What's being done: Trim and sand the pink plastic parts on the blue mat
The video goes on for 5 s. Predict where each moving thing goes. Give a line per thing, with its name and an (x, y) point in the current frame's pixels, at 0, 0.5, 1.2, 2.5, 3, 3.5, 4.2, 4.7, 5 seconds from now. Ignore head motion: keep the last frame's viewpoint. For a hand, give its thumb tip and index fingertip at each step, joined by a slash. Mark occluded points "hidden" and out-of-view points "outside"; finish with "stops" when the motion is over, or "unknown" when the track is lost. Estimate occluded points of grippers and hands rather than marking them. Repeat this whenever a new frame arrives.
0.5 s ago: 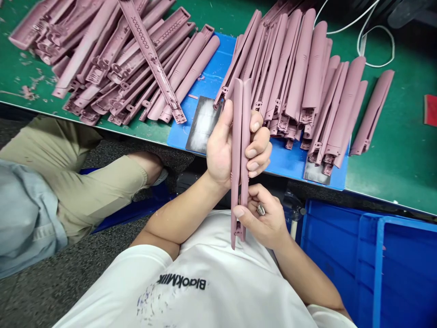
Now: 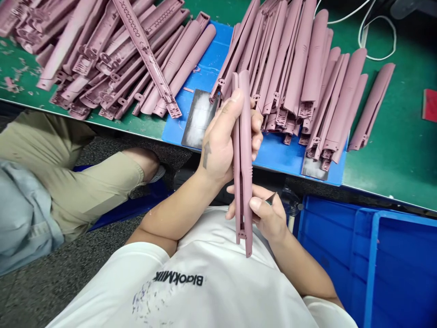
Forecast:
pink hinged plastic shell: (243, 162) (239, 157) (239, 158) (225, 191) (225, 192) (222, 185) (215, 177) (213, 175) (212, 170)
small metal trimming knife: (270, 200) (262, 204) (266, 183) (246, 216) (241, 240) (243, 252) (241, 226) (232, 216) (237, 249)
left hand: (232, 78)/(253, 106) (249, 93)/(245, 117) (253, 102)/(248, 120) (249, 137)/(239, 152) (247, 137)/(238, 153) (240, 133)/(232, 149) (220, 120)/(222, 135) (217, 113)/(224, 130) (211, 110)/(225, 127)
right hand: (247, 200)/(226, 192) (240, 199)/(229, 193) (265, 186)/(257, 177) (244, 216)/(237, 219) (237, 237)/(235, 241) (233, 254)/(233, 257) (227, 230)/(227, 232) (235, 217)/(226, 214) (239, 246)/(231, 243)

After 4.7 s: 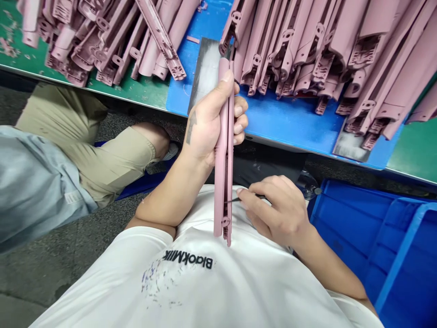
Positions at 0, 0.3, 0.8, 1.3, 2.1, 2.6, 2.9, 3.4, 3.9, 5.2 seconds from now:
pink hinged plastic shell: (224, 150) (223, 145) (224, 143) (224, 143) (232, 143) (237, 146) (239, 149) (239, 152) (244, 146) hidden
pink hinged plastic shell: (426, 105) (426, 105) (426, 105) (426, 105) (426, 105) (426, 105) (426, 105) (426, 105) (426, 105) outside
small metal trimming knife: (244, 198) (249, 232) (243, 212) (253, 189) (251, 165) (261, 150) (256, 156) (250, 166) (269, 176) (428, 187)
left hand: (229, 65)/(239, 91) (221, 62)/(240, 86) (228, 50)/(243, 77) (221, 48)/(243, 75) (230, 58)/(251, 80) (244, 62)/(255, 89) (241, 64)/(255, 98) (242, 70)/(257, 102) (249, 61)/(261, 96) (363, 26)/(341, 41)
right hand: (247, 199)/(238, 195) (251, 230)/(243, 225) (242, 216)/(237, 211) (239, 198)/(239, 188) (228, 178)/(239, 169) (249, 156)/(249, 152) (257, 163)/(249, 158) (259, 172)/(251, 168) (257, 181)/(255, 174) (384, 157)/(394, 169)

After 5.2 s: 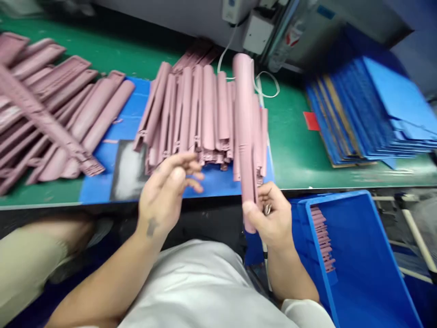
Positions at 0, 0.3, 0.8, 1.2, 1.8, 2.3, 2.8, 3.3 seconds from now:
pink hinged plastic shell: (245, 141) (120, 213) (114, 221) (124, 214) (129, 197) (138, 208) (137, 207) (133, 216)
small metal trimming knife: (267, 209) (203, 241) (194, 235) (197, 231) (197, 230) (203, 230) (205, 230) (199, 210)
left hand: (184, 166)/(193, 156) (70, 137)/(141, 158) (87, 153)/(139, 176) (89, 150)/(146, 177) (105, 153)/(144, 170) (126, 151)/(150, 164) (134, 155)/(146, 170) (129, 152)/(146, 172)
right hand: (245, 199)/(256, 201) (164, 255)/(185, 243) (161, 241)/(167, 248) (166, 237)/(169, 244) (160, 245)/(176, 221) (171, 235)/(166, 242) (174, 234)/(178, 254) (192, 215)/(191, 214)

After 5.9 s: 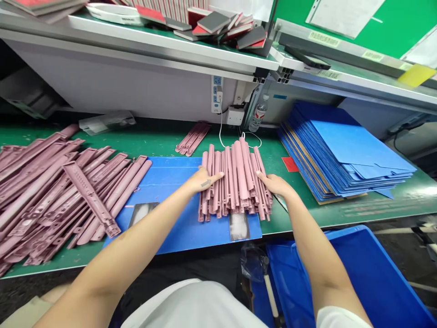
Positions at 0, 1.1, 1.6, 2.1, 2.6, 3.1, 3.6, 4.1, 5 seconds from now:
red-backed sanding pad: (290, 164) (290, 164) (290, 164) (288, 166) (293, 164) (266, 219) (257, 218) (182, 165) (198, 165)
pile of pink hinged shells: (234, 180) (245, 174) stops
pink hinged plastic shell: hidden (209, 186) (209, 186) (209, 186) (205, 187) (213, 185) (123, 216) (153, 264) (130, 224)
pink hinged plastic shell: hidden hidden hidden hidden hidden hidden (190, 175) (190, 175) (207, 169)
right hand: (251, 172)/(260, 185) (190, 225)/(179, 209) (299, 213)/(299, 213) (284, 178)/(288, 174) (300, 163)/(297, 168) (269, 230)/(272, 232) (256, 224)/(246, 212) (179, 173)/(177, 171) (189, 176)/(188, 173)

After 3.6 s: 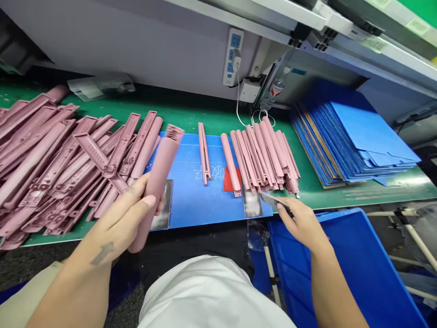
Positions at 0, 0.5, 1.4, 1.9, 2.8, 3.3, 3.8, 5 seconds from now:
red-backed sanding pad: (272, 199) (193, 141) (207, 144) (221, 146) (247, 150) (211, 163) (182, 183) (167, 180)
pile of pink hinged shells: (265, 158) (265, 158) (265, 158) (265, 158) (277, 155) stops
pink hinged plastic shell: (156, 189) (181, 234) (166, 196) (168, 191) (191, 191) (192, 195) (184, 184) (182, 184)
pink hinged plastic shell: (203, 153) (203, 153) (220, 148) (228, 155) (249, 160) stops
left hand: (163, 190)/(167, 177) (187, 243)/(189, 228) (160, 237)/(163, 201) (160, 241)/(162, 201) (176, 228)/(188, 198) (181, 215)/(180, 196) (167, 209)/(166, 197) (160, 208)/(159, 197)
right hand: (275, 204)/(265, 193) (194, 149)/(191, 147) (204, 154)/(201, 151) (215, 154)/(216, 154) (246, 161)/(241, 154) (220, 173)/(208, 164) (208, 187)/(191, 171) (190, 191)/(165, 181)

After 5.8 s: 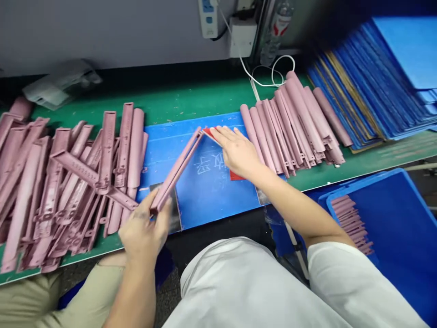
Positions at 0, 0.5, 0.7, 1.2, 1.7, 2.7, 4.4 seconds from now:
red-backed sanding pad: (212, 135) (262, 164) (281, 170) (210, 180) (222, 162) (164, 211) (287, 189)
pink hinged plastic shell: (178, 169) (196, 133) stops
pink hinged plastic shell: (251, 135) (242, 146) (237, 151) (186, 214) (188, 216) (179, 198) (230, 131)
pink hinged plastic shell: hidden hidden (263, 144) (263, 144) (263, 144) (263, 144) (236, 160)
right hand: (229, 149)/(211, 134) (273, 179)/(263, 157) (284, 180)/(275, 159) (222, 199)/(201, 182) (225, 192)/(201, 178) (200, 194)/(171, 189) (284, 199)/(280, 179)

